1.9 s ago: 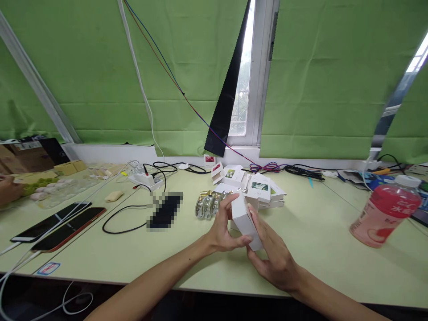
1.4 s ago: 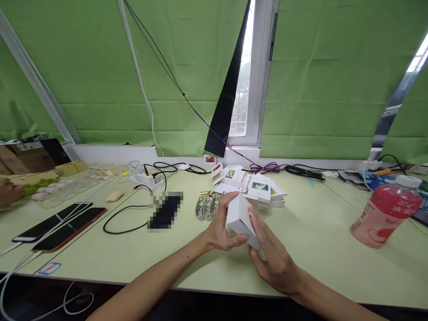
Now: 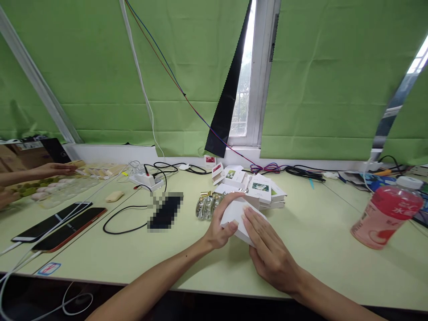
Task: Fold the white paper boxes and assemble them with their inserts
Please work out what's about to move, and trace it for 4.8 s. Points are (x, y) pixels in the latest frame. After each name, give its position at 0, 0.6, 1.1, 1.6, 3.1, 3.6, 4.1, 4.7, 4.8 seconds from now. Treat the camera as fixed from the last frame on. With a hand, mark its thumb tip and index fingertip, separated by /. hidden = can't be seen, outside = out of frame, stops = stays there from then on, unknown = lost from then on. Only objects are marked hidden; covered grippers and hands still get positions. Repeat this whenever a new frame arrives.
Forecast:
plain white cardboard insert: (239, 219) (239, 215) (240, 217) (243, 221) (264, 197) (259, 192) (252, 180) (263, 192) (264, 193)
left hand: (235, 227)/(243, 196) (223, 205)/(235, 192) (224, 204)/(237, 193) (222, 206)/(239, 199) (234, 204)/(235, 202) (237, 202)/(241, 202) (240, 210)/(245, 205) (241, 214)/(245, 213) (240, 214)/(245, 212)
right hand: (259, 240)/(245, 222) (256, 238)/(251, 225) (256, 241)/(251, 228) (254, 245)/(249, 233) (276, 208)/(276, 191) (270, 191)/(268, 182) (259, 166)/(258, 168) (265, 171)/(267, 181) (265, 169)/(268, 181)

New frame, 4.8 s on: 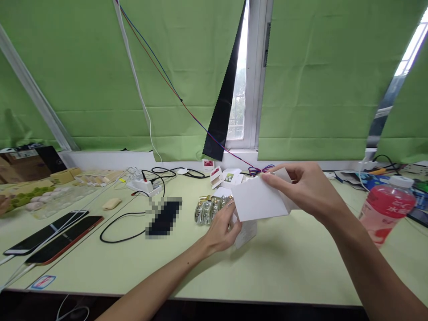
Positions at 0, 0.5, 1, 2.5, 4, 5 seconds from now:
plain white cardboard insert: (261, 197) (264, 202) (265, 206) (258, 199) (252, 196) (249, 198)
white printed box with green picture: (245, 231) (244, 232) (240, 228) (239, 224) (241, 224) (244, 228)
left hand: (240, 218)/(244, 216) (240, 217)/(245, 202) (240, 218)/(244, 201) (245, 223)/(234, 221) (248, 224)/(241, 218) (250, 223)/(242, 216)
right hand: (261, 174)/(265, 185) (264, 179)/(268, 187) (263, 181)/(269, 188) (253, 180)/(263, 179) (252, 180)/(257, 180) (250, 179)/(252, 182)

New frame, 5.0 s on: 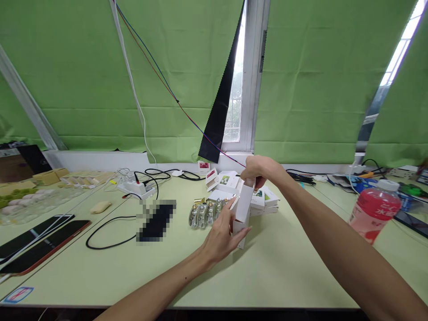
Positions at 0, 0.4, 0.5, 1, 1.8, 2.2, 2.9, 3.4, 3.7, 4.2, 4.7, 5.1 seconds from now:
right hand: (246, 182)/(248, 185) (245, 182)/(246, 185) (245, 182)/(246, 185) (244, 180)/(244, 180) (244, 186)/(244, 186) (245, 187)/(244, 187) (248, 187)/(249, 192) (252, 188)/(254, 192) (250, 187)/(253, 190) (250, 187)/(254, 190) (249, 192)/(252, 194) (249, 195)/(252, 197)

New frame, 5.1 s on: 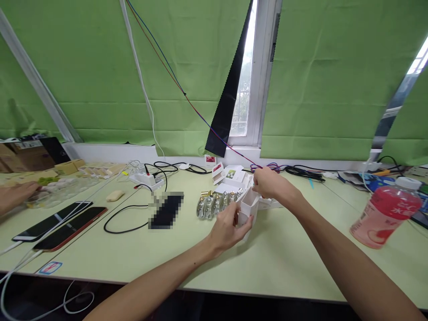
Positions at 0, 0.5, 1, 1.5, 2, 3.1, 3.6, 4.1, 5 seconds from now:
white printed box with green picture: (245, 219) (245, 218) (245, 217) (245, 218) (247, 214) (247, 210) stops
left hand: (250, 217)/(241, 217) (249, 217)/(240, 218) (249, 218)/(239, 219) (249, 218)/(241, 215) (248, 218)/(248, 205) (248, 218)/(248, 212) stops
right hand: (255, 189)/(258, 191) (255, 192)/(256, 192) (255, 195)/(254, 193) (255, 195)/(253, 194) (257, 195)/(253, 193) (264, 202)/(258, 204) (264, 203)/(256, 201) (264, 204)/(255, 199) (260, 202)/(254, 199)

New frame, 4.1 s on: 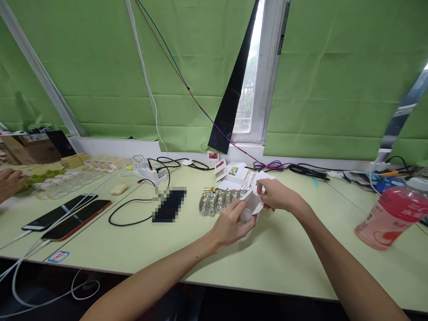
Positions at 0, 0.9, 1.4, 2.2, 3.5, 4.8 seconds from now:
white printed box with green picture: (251, 206) (251, 206) (252, 208) (253, 214) (246, 199) (248, 189)
left hand: (252, 216)/(250, 212) (254, 217)/(251, 211) (254, 217)/(251, 214) (252, 216)/(249, 215) (242, 197)/(232, 202) (241, 194)/(235, 192)
right hand: (268, 201)/(259, 196) (264, 199)/(258, 196) (264, 196)/(259, 197) (259, 194)/(261, 196) (245, 215)/(250, 184) (255, 181)/(244, 191)

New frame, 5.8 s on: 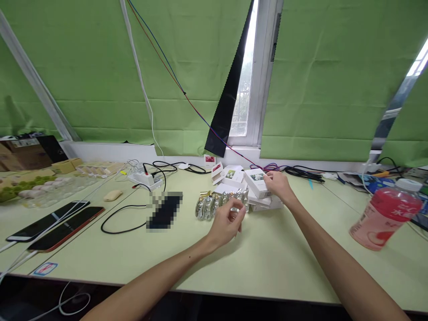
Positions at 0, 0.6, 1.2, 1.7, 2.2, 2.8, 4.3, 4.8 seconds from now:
white printed box with green picture: (257, 183) (257, 184) (258, 184) (262, 183) (265, 182) (272, 185) (279, 184) hidden
left hand: (246, 209)/(243, 212) (255, 224)/(254, 201) (266, 238)/(261, 207) (256, 217)/(253, 198) (269, 224)/(252, 192) (277, 232)/(269, 211) (262, 171)/(259, 170) (262, 170)/(258, 170)
right hand: (265, 175)/(263, 177) (251, 177)/(259, 170) (256, 180)/(262, 177) (263, 170)/(267, 177) (272, 167)/(270, 178) (277, 168)/(278, 179) (282, 164)/(282, 178) unknown

